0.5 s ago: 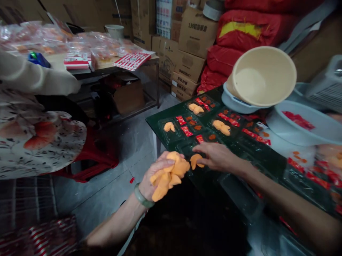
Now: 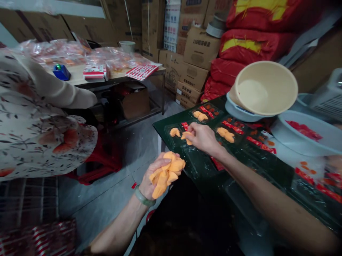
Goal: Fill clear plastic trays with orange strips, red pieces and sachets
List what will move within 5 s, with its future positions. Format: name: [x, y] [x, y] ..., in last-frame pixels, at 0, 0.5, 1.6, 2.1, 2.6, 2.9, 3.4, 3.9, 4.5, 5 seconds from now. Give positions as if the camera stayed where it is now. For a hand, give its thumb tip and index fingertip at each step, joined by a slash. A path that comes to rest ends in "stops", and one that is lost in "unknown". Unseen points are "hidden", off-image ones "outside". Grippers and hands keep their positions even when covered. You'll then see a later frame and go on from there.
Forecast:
first handful of orange strips: [167, 173] [159, 169] [167, 177] [175, 172] [192, 173] [196, 169] [176, 161] [179, 165] [183, 165] [230, 163]
curved orange strip: [187, 137] [179, 139] stops
curved orange strip: hidden hidden [200, 149] [194, 156] [197, 161] stops
curved orange strip: hidden hidden hidden hidden [204, 172] [228, 162] [204, 164] [204, 174] [207, 175] hidden
left hand: [170, 160]/[175, 155] [163, 156]/[166, 152] [172, 166]/[177, 159] [178, 161]/[182, 156] [195, 161]/[200, 160] [199, 158]/[208, 156] [179, 149]/[185, 147] [183, 153]/[187, 152] [187, 156]/[193, 153] [231, 156]/[236, 156]
right hand: [189, 135]/[190, 134] [177, 133]/[177, 134] [205, 152]/[208, 154] [193, 147]/[191, 155] [210, 168]/[211, 172] [241, 161]/[238, 158] [211, 163]/[210, 166] [197, 165]/[201, 163] [209, 174]/[204, 170] [248, 179]/[245, 175]

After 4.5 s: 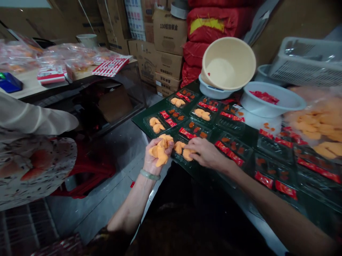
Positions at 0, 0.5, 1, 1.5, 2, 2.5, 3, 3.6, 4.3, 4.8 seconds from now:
first handful of orange strips: [161, 149] [201, 137] [222, 132] [227, 136] [217, 134] [218, 128] [213, 130] [215, 142] [212, 152] hidden
curved orange strip: hidden hidden hidden [230, 131] [221, 120] [225, 124] [224, 122] stops
curved orange strip: hidden hidden hidden hidden hidden hidden [243, 121] [230, 125] stops
left hand: [164, 140]/[168, 136] [202, 131]/[205, 130] [216, 120]/[222, 127] [231, 139]/[220, 131] [220, 137]/[212, 126] [222, 131]/[208, 124] [216, 122]/[208, 126] [222, 136]/[216, 135] [217, 152]/[211, 144] [241, 162]/[235, 149]
right hand: [189, 151]/[184, 150] [214, 145]/[212, 143] [241, 125]/[237, 126] [245, 121]/[242, 120] [231, 114]/[227, 114] [229, 120]/[225, 121] [244, 123]/[243, 122] [224, 145]/[222, 141] [221, 154]/[220, 156] [245, 161]/[235, 162]

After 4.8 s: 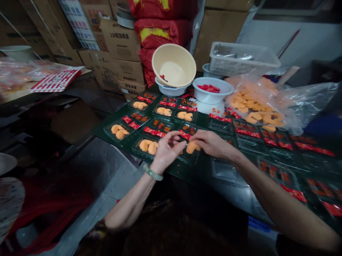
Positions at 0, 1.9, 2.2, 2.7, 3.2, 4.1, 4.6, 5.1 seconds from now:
second handful of orange strips: hidden [266, 105] [251, 129] [183, 109] [165, 110] [177, 135] [184, 136] [182, 136]
curved orange strip: hidden hidden hidden hidden hidden [237, 115] [230, 120] [224, 124]
left hand: [187, 143]/[183, 133] [275, 99]/[277, 104] [266, 123]/[260, 123] [183, 106]/[190, 101] [161, 99]/[174, 99] [176, 127]/[178, 126] [182, 127]/[184, 127] [181, 127]/[183, 127]
right hand: [195, 141]/[189, 144] [317, 157]/[302, 156] [272, 118]/[266, 118] [253, 98]/[253, 97] [248, 106]/[248, 106] [233, 115]/[228, 119] unknown

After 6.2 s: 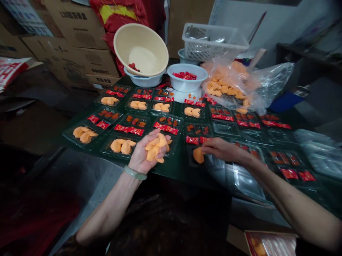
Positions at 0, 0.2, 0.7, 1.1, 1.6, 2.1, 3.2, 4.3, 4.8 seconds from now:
second handful of orange strips: [157, 148] [167, 154] [189, 167] [179, 154] [191, 145] [208, 144] [292, 180] hidden hidden
curved orange strip: hidden hidden [221, 157] [220, 154] [210, 151] hidden [204, 156] stops
left hand: [159, 138]/[161, 133] [174, 151]/[173, 143] [201, 158]/[198, 152] [189, 145]/[187, 143] [193, 132]/[193, 134] [208, 129]/[212, 134] [302, 183]/[296, 176] [243, 106]/[242, 109] [229, 85]/[225, 85]
right hand: [202, 149]/[208, 155] [197, 150]/[201, 145] [226, 151]/[223, 152] [223, 144]/[224, 147] [208, 154]/[210, 160] [217, 153]/[218, 150] [313, 180]/[304, 178] unknown

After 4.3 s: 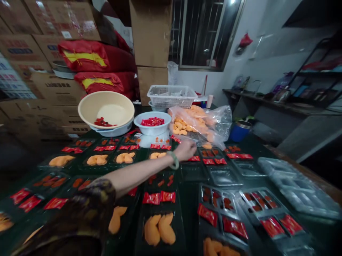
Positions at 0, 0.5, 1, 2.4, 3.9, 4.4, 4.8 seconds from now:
third handful of orange strips: hidden hidden hidden [216, 174] [220, 169] [195, 165] [202, 178]
curved orange strip: hidden hidden hidden hidden hidden [225, 168] [215, 175]
left hand: [197, 150]/[198, 152] [189, 127]/[187, 126] unknown

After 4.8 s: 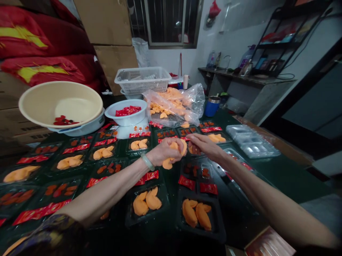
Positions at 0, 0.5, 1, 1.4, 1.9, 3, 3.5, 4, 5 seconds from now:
third handful of orange strips: [174, 152] [167, 154] [156, 152] [152, 142] [152, 145] hidden hidden hidden hidden
curved orange strip: hidden [192, 144] [199, 145] stops
left hand: [182, 157]/[180, 152] [179, 152]/[183, 144] [161, 139]/[159, 140] [153, 129]/[151, 137] [153, 145]/[152, 140] unknown
right hand: [189, 139]/[187, 145] [198, 140]/[202, 144] [200, 145]/[202, 148] [161, 150]/[167, 151] [162, 146]/[163, 150] [181, 148]/[179, 150] [212, 132]/[213, 136] [248, 138]/[248, 141] [254, 187]/[251, 188]

